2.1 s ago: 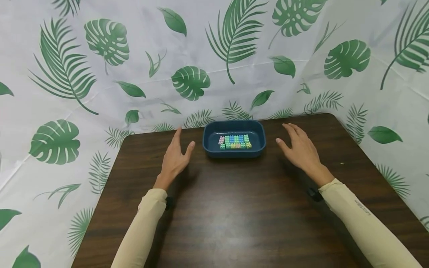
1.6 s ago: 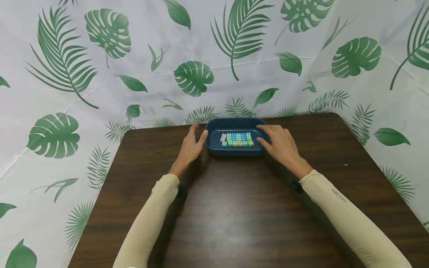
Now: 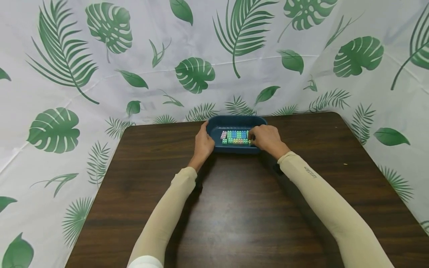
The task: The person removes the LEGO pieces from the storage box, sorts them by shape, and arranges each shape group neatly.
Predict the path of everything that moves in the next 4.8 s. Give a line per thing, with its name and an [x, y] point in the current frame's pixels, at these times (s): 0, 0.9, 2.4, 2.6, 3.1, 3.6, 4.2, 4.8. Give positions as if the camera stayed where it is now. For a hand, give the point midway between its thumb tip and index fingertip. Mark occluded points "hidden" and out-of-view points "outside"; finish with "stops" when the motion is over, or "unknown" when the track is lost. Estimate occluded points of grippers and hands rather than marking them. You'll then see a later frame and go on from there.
small yellow square brick: [251, 142] [229, 169] [226, 179] stops
right hand: [251, 142] [231, 170] [245, 136] [245, 139] [245, 142] [246, 142] [248, 143] [248, 135]

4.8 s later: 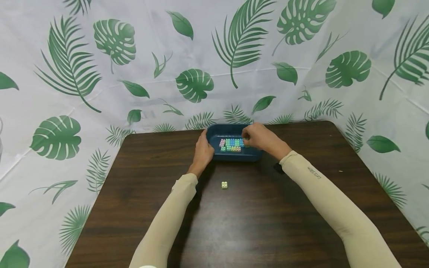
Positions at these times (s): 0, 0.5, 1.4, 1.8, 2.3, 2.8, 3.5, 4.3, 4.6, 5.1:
small green square brick: [245, 141] [231, 168] [233, 184] stops
small pale pink square brick: [239, 149] [239, 149] [239, 149] [238, 149] [238, 148] [238, 148] [239, 158] [242, 183] [242, 182] [243, 179]
right hand: [245, 142] [232, 169] [233, 180] [235, 147] [238, 148] [239, 150] [242, 159] [244, 183] [244, 182] [243, 164]

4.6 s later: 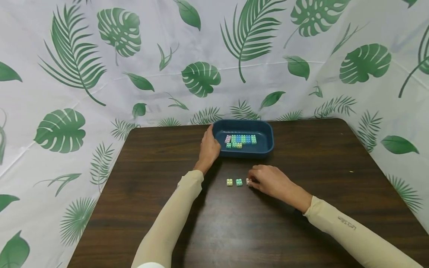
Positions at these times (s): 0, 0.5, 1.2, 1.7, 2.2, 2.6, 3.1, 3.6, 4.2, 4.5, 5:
small yellow square brick: [239, 145] [239, 145] [239, 145] [240, 145] [243, 139] [254, 157] [261, 176] stops
right hand: [251, 181] [251, 162] [242, 145] [241, 147] [244, 142] [257, 159] [263, 177] [263, 178] [246, 148] [239, 143] [237, 145]

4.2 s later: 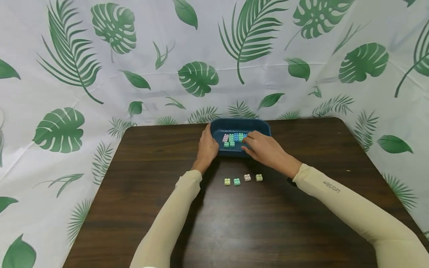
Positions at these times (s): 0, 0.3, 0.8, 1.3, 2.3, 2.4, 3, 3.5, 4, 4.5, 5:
small green square brick: [232, 144] [232, 144] [232, 144] [233, 143] [257, 160] [262, 163] [267, 174] [266, 178] stops
right hand: [244, 147] [237, 142] [235, 145] [235, 146] [261, 161] [265, 165] [270, 175] [254, 158] [233, 141] [229, 144] [229, 144]

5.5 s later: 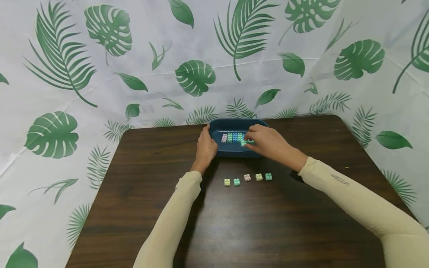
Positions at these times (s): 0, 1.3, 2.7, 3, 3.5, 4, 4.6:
small green square brick: [243, 143] [279, 176] stops
long green rectangular brick: [250, 136] [250, 136] [250, 136] [250, 137] [250, 137] [233, 149] [227, 193]
right hand: [248, 146] [282, 178] [252, 138] [252, 140] [252, 138] [236, 151] [229, 193]

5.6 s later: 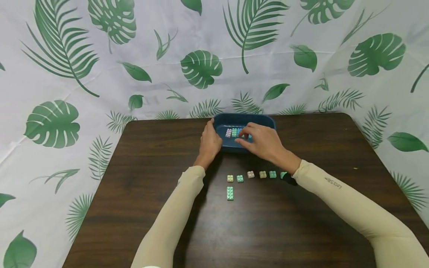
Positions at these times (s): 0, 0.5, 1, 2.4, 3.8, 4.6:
long blue rectangular brick: [250, 134] [250, 134] [250, 133] [242, 187] [241, 194] [241, 194]
right hand: [240, 141] [251, 132] [251, 133] [244, 188] [245, 140] [246, 134]

